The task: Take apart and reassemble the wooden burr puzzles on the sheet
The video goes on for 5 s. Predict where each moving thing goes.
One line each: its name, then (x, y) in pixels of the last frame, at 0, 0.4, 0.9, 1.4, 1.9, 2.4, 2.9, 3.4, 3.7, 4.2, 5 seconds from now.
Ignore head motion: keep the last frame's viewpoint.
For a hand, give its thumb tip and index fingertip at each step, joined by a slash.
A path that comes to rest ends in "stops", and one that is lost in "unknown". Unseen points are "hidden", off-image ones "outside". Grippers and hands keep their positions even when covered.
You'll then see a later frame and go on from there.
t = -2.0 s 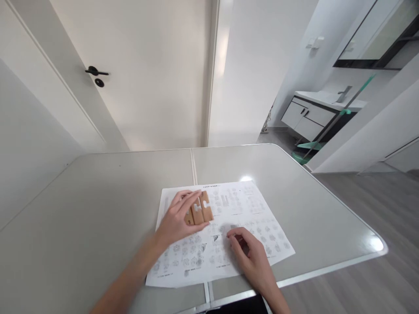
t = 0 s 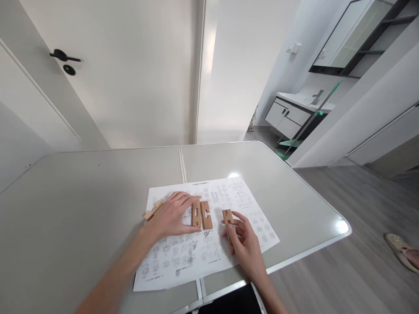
brown notched wooden puzzle piece: (228, 222) (222, 219) (226, 225) (225, 229) (221, 222) (214, 224) (213, 226) (213, 227) (213, 225) (217, 218) (218, 226)
brown slotted wooden puzzle piece: (196, 215) (206, 211) (216, 217) (215, 221) (216, 220) (221, 227) (222, 231) (222, 231) (223, 230) (226, 225) (208, 233)
brown C-shaped wooden puzzle piece: (206, 215) (206, 215) (206, 215) (206, 215) (206, 215) (206, 215) (206, 215) (206, 215) (206, 215) (206, 217) (213, 225)
left hand: (202, 231)/(204, 200) (212, 228)/(206, 196) (221, 237)/(215, 200) (219, 246)/(221, 208) (220, 245)/(219, 206) (222, 254)/(224, 211) (224, 257)/(225, 212) (224, 258)/(225, 212) (221, 253)/(221, 208) (212, 232)/(211, 203) (227, 254)/(221, 206)
right hand: (229, 225)/(231, 214) (228, 227)/(225, 223) (235, 225)/(226, 226) (231, 227)/(223, 230) (232, 223)/(225, 224) (230, 227)/(225, 229) (228, 230)/(225, 231) (229, 229)/(223, 229) (230, 229)/(225, 228) (232, 225)/(228, 223) (221, 237)/(218, 236)

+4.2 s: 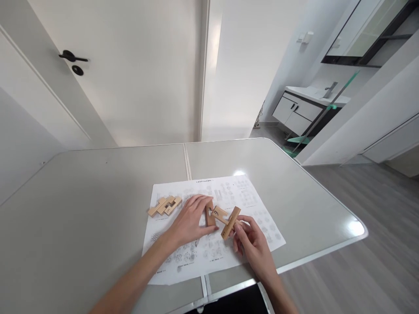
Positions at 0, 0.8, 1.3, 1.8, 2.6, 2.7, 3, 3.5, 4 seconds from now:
brown notched wooden puzzle piece: (221, 216) (222, 224) (222, 227) (222, 230) (221, 228) stops
brown slotted wooden puzzle piece: (230, 223) (213, 231) stops
brown C-shaped wooden puzzle piece: (210, 215) (219, 225) (216, 232) (213, 232) (215, 234) stops
left hand: (217, 230)/(216, 201) (232, 253)/(225, 204) (227, 261)/(229, 208) (227, 262)/(231, 211) (226, 262)/(231, 214) (226, 263)/(231, 215) (225, 261)/(229, 214) (225, 263)/(229, 213) (226, 262)/(228, 210)
right hand: (237, 224)/(233, 221) (226, 235)/(223, 234) (224, 239)/(224, 240) (225, 241)/(224, 241) (226, 238)/(225, 242) stops

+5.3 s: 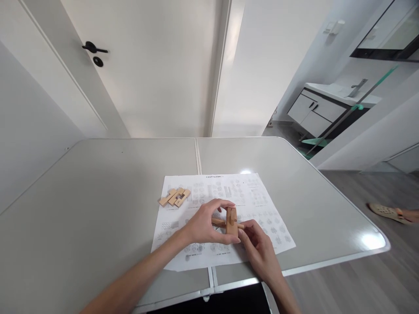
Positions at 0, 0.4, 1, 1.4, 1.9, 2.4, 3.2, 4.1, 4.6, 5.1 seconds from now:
brown notched wooden puzzle piece: (232, 219) (232, 220) (230, 221) (229, 216) (264, 183) (265, 177) stops
brown slotted wooden puzzle piece: (223, 223) (223, 225) (221, 223) (228, 222) (264, 185) (265, 179) stops
brown C-shaped wooden puzzle piece: (232, 225) (231, 228) (228, 229) (227, 226) (263, 188) (264, 182) stops
pale notched wooden puzzle block: (183, 197) (183, 197) (183, 197) (183, 197) (183, 197) (183, 197) (182, 199) (199, 199) (226, 213) (228, 212)
pale notched wooden puzzle block: (168, 197) (168, 197) (168, 197) (168, 197) (168, 197) (168, 197) hidden hidden hidden (214, 209)
left hand: (239, 244)/(237, 209) (238, 251)/(237, 216) (231, 250)/(233, 216) (231, 242)/(232, 208) (229, 228)/(229, 207) (227, 226)/(229, 209) (191, 209)/(193, 192) (205, 203)/(210, 193) (234, 224)/(239, 208) (215, 226)/(221, 201)
right hand: (239, 229)/(237, 234) (239, 231)/(236, 235) (239, 230)/(236, 234) (242, 228)/(239, 233) (272, 187)/(274, 192) (274, 182)/(276, 184) (273, 225)/(272, 224) (274, 219)/(270, 221) (274, 219)/(271, 220) (260, 220)/(259, 219)

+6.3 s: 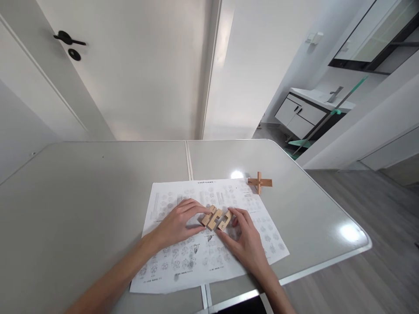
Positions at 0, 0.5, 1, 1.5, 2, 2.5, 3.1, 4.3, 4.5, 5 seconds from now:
pale notched wooden puzzle block: (225, 221) (226, 221) (209, 239) (194, 263) (186, 277) (188, 266) (196, 234) (192, 222) (187, 212) (188, 212)
pale notched wooden puzzle block: (209, 216) (211, 217) (195, 232) (188, 262) (191, 268) (186, 266) (200, 237) (202, 224) (195, 213) (195, 218)
left hand: (207, 227)/(211, 216) (212, 235)/(220, 209) (199, 261)/(207, 220) (183, 308)/(208, 248) (182, 313)/(207, 258) (186, 301)/(209, 247) (197, 238)/(210, 239) (196, 220)/(198, 232) (189, 210)/(195, 219) (188, 208)/(196, 216)
right hand: (223, 230)/(228, 211) (222, 230)/(228, 211) (212, 252)/(209, 221) (202, 282)/(183, 241) (193, 299)/(170, 257) (203, 270)/(180, 252) (205, 241)/(194, 222) (200, 232)/(202, 205) (215, 227)/(217, 211) (221, 226)/(220, 225)

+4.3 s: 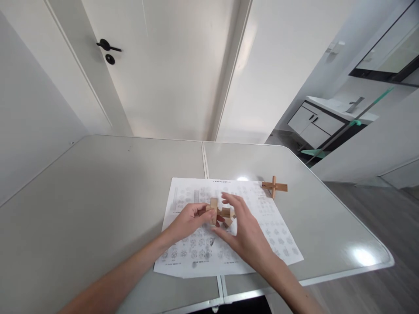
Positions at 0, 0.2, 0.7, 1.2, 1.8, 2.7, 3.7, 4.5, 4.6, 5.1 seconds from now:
pale notched wooden puzzle block: (213, 211) (208, 202) (209, 202) (216, 210) (216, 217) (217, 218) (222, 231) (279, 205) (279, 204) (283, 207)
pale notched wooden puzzle block: (223, 213) (217, 203) (216, 207) (217, 221) (219, 224) (217, 220) (218, 231) (277, 204) (277, 203) (282, 208)
pale notched wooden puzzle block: (229, 221) (231, 219) (230, 217) (223, 214) (224, 227) (219, 226) (226, 232) (281, 206) (281, 205) (286, 209)
left hand: (216, 210)/(216, 222) (210, 200)/(213, 210) (209, 198)/(214, 207) (212, 205)/(217, 207) (220, 234)/(224, 208) (217, 232)/(223, 209) (224, 251)/(232, 213) (217, 217)/(219, 214) (216, 217)/(219, 215) (191, 191)/(191, 192)
right hand: (219, 221)/(223, 197) (233, 220)/(234, 205) (236, 220)/(235, 220) (233, 213)/(225, 215) (228, 216)/(221, 224) (221, 224)/(221, 231) (232, 225)/(234, 245) (285, 203)/(285, 218) (286, 203)/(286, 219) (281, 224)/(285, 242)

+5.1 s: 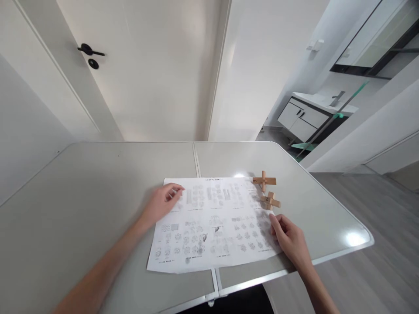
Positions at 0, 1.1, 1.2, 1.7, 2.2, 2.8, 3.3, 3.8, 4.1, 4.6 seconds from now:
left hand: (183, 192)/(183, 194) (168, 184)/(168, 185) (168, 185)/(168, 186) (168, 186)/(167, 186) (167, 186)/(167, 187) (167, 187)/(168, 188) (165, 186)/(164, 178) stops
right hand: (270, 216)/(275, 233) (271, 215)/(275, 230) (271, 215)/(274, 230) (273, 215)/(274, 230) (273, 215)/(273, 229) (272, 215)/(272, 229) (272, 215)/(272, 229) (272, 215)/(271, 229) (277, 211)/(276, 226) (271, 180)/(273, 180)

